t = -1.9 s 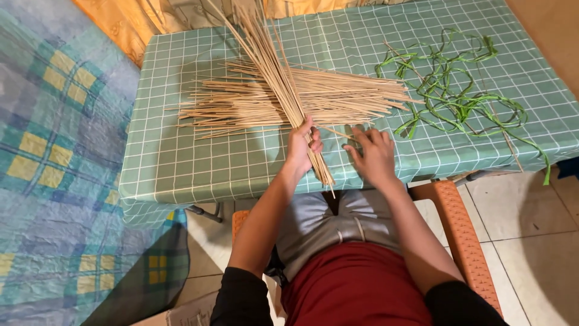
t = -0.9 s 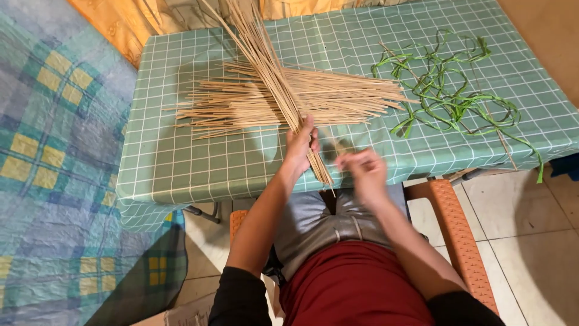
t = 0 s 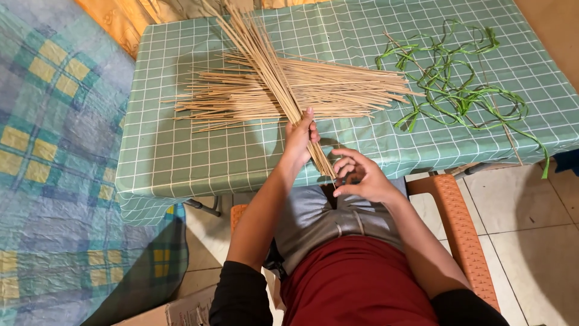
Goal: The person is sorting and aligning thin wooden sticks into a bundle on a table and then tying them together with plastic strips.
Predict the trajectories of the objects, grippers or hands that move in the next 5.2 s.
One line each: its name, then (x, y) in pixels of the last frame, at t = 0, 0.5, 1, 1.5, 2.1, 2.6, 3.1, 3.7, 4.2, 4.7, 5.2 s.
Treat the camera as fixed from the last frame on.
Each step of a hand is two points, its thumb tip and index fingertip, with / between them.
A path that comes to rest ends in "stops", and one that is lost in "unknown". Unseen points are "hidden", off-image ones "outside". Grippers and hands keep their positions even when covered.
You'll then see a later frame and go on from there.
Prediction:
thick bundle of wooden sticks: (282, 91) (285, 90) (286, 89) (294, 85) (294, 79) (292, 79) (292, 81) (291, 79) (291, 79) (286, 82) (264, 74)
green plastic strip: (439, 101) (439, 101) (439, 101) (439, 101) (445, 100) (452, 94) (410, 121) (434, 120) (446, 74) (376, 88) (357, 88)
green plastic strip: (495, 94) (495, 94) (495, 94) (495, 94) (495, 94) (489, 106) (452, 122) (465, 126) (463, 89) (416, 123) (403, 187)
left hand: (310, 106)/(309, 122) (317, 111)/(313, 121) (296, 102)/(312, 116) (287, 104)/(313, 119) (287, 104)/(313, 119) (285, 104)/(314, 119) (288, 105)/(312, 119) (288, 104)/(312, 119) (291, 103)/(315, 122) (305, 104)/(313, 120) (280, 67)/(302, 88)
right hand: (333, 195)/(332, 150) (323, 182)/(329, 159) (323, 179)/(325, 167) (348, 149)/(345, 142) (427, 118)/(432, 112) (424, 89)/(424, 92) (372, 139)/(367, 135) (410, 124)/(438, 100) (465, 27)/(462, 33) (367, 82)/(366, 83) (354, 99)/(358, 94)

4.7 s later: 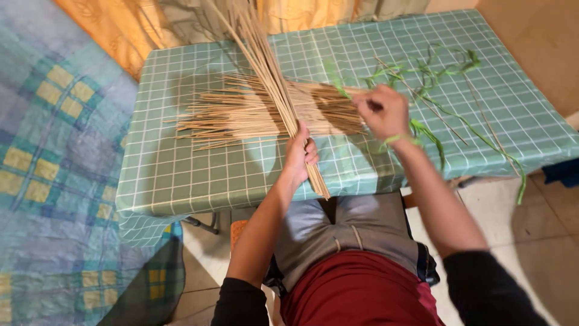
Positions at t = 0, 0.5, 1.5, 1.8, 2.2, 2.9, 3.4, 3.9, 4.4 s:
thick bundle of wooden sticks: (281, 101) (261, 95) (266, 118) (262, 120) (273, 116) (259, 100) (244, 114) (226, 115) (237, 101)
green plastic strip: (366, 107) (348, 107) (339, 107) (328, 135) (347, 138) (349, 124) (338, 120) (332, 126) (334, 142)
green plastic strip: (405, 139) (396, 200) (403, 205) (413, 222) (442, 195) (476, 219) (472, 227) (465, 223) (462, 218)
left hand: (300, 122)/(308, 137) (276, 89)/(297, 108) (288, 102)/(317, 112) (279, 103)/(302, 111) (293, 113)/(320, 126) (307, 99)/(326, 107) (292, 101)/(316, 111) (300, 107)/(314, 122) (308, 114)/(319, 129)
right hand: (358, 101)/(357, 102) (347, 117)/(350, 113) (336, 127)/(333, 137) (328, 148)/(323, 147) (357, 126)/(356, 121) (345, 162)/(342, 158) (354, 159)/(332, 151) (346, 154)/(334, 148) (347, 140)/(348, 135)

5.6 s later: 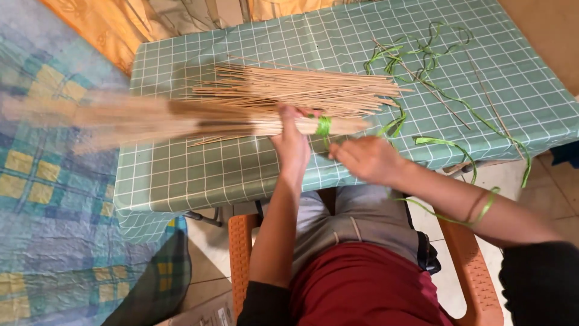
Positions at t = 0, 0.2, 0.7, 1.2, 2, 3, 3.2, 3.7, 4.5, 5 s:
thick bundle of wooden sticks: (217, 120) (254, 115) (235, 127) (244, 156) (243, 153) (241, 152) (236, 152) (251, 150) (270, 113) (427, 52)
green plastic strip: (324, 127) (332, 146) (326, 129) (333, 135) (330, 135) (333, 140) (338, 140) (342, 141) (355, 142) (449, 104)
green plastic strip: (470, 221) (464, 203) (439, 233) (424, 225) (433, 230) (439, 229) (438, 224) (443, 223) (445, 235) (447, 205)
left hand: (281, 108)/(302, 119) (283, 116)/(307, 133) (287, 117)/(303, 124) (328, 137)/(312, 133) (330, 133)/(329, 125) (335, 134)/(332, 134) (333, 136)/(331, 135) (322, 132)/(323, 142) (347, 124)/(341, 129) (362, 138)/(368, 127)
right hand: (339, 154)/(334, 153) (352, 122)/(346, 126) (341, 139)/(348, 143) (337, 125)/(340, 123) (335, 133)/(340, 116) (344, 134)/(337, 120) (339, 141)/(340, 133) (351, 134)/(354, 141) (348, 154)/(340, 113) (441, 110)/(444, 82)

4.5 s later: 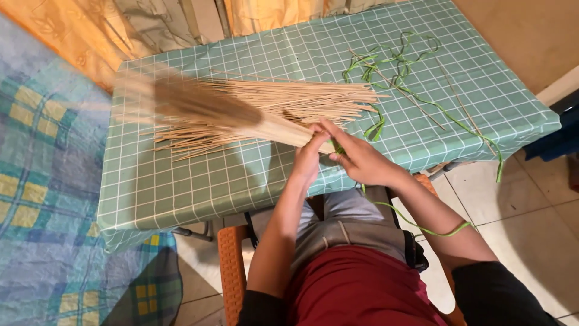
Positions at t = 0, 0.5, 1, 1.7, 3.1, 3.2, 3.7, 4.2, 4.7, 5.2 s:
thick bundle of wooden sticks: (253, 122) (399, 59) (388, 80) (395, 86) stops
green plastic strip: (337, 147) (422, 106) (418, 110) (426, 122) stops
green plastic strip: (425, 230) (428, 202) (428, 207) (375, 138) (284, 134) (285, 129) (296, 122) (335, 119) (336, 145) (389, 143)
left hand: (329, 130)/(323, 135) (343, 143)/(348, 132) (354, 158)/(363, 155) (308, 133)/(316, 145) (277, 117)/(267, 118) (268, 115)/(271, 114) (277, 108)/(287, 114) (318, 120)/(337, 134) (342, 141)/(347, 147) (355, 179)/(358, 176)
right hand: (330, 158)/(320, 119) (415, 112)/(416, 86) (403, 122)/(400, 95) (355, 164)/(325, 151) (301, 142)/(291, 140) (302, 139)/(293, 146) (336, 138)/(329, 140) (347, 125)/(334, 128) (343, 154)/(335, 160) (397, 124)/(393, 132)

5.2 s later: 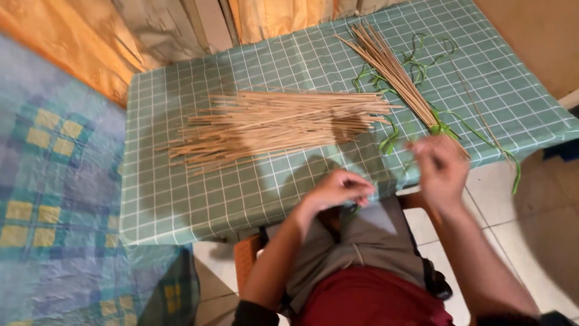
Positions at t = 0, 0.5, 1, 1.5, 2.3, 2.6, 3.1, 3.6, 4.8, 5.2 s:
green plastic strip: (407, 163) (493, 126) (406, 141) stops
thin bunch of wooden sticks: hidden hidden hidden (305, 86) (294, 138) (293, 142) (298, 128) (300, 125) (300, 126) (295, 125)
few thin wooden sticks: hidden hidden hidden hidden hidden hidden hidden (290, 152) (323, 144) (373, 96)
left hand: (370, 191)/(373, 187) (330, 153)/(329, 144) (324, 149)/(325, 140) (320, 145)/(326, 141) (296, 140)/(304, 141) (296, 140)/(303, 140) (297, 140)/(304, 138) (301, 140)/(308, 135) (301, 142)/(311, 143) (293, 142)/(308, 144)
right hand: (415, 140)/(410, 149) (421, 85)/(452, 57) (323, 126)/(318, 113) (353, 116)/(349, 111) (331, 223)/(322, 182) (334, 218)/(327, 190) (335, 182)/(330, 175) (337, 145)/(338, 143) (392, 163)/(389, 159) (393, 165)/(393, 162)

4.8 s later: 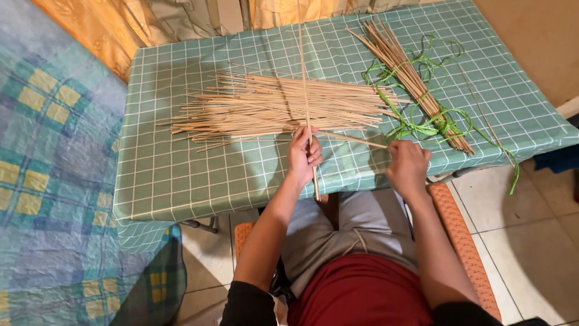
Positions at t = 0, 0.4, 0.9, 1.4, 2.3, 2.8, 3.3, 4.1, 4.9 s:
thin bunch of wooden sticks: (307, 110) (302, 109) (307, 109) (295, 119) (292, 116) (296, 107) (295, 111) (290, 110) (292, 121)
few thin wooden sticks: (326, 134) (379, 88) (296, 115) hidden hidden hidden hidden hidden hidden
single thin wooden stick: (303, 140) (303, 140) (303, 140) (303, 140) (303, 140) (303, 140) (303, 140) (293, 106) hidden
left hand: (306, 127)/(315, 129) (298, 125)/(313, 129) (307, 125)/(319, 129) (292, 125)/(306, 131) (295, 123)/(308, 122) (300, 128)/(314, 119) (298, 129)/(313, 118) (302, 131)/(309, 132) (296, 130)/(303, 132)
right hand: (392, 156)/(390, 151) (394, 156)/(394, 154) (322, 181)/(318, 180) (314, 193)/(312, 187) (323, 200)/(331, 180) (333, 156)/(333, 154) (353, 142)/(346, 139) (319, 169)/(319, 164) (324, 200)/(320, 164)

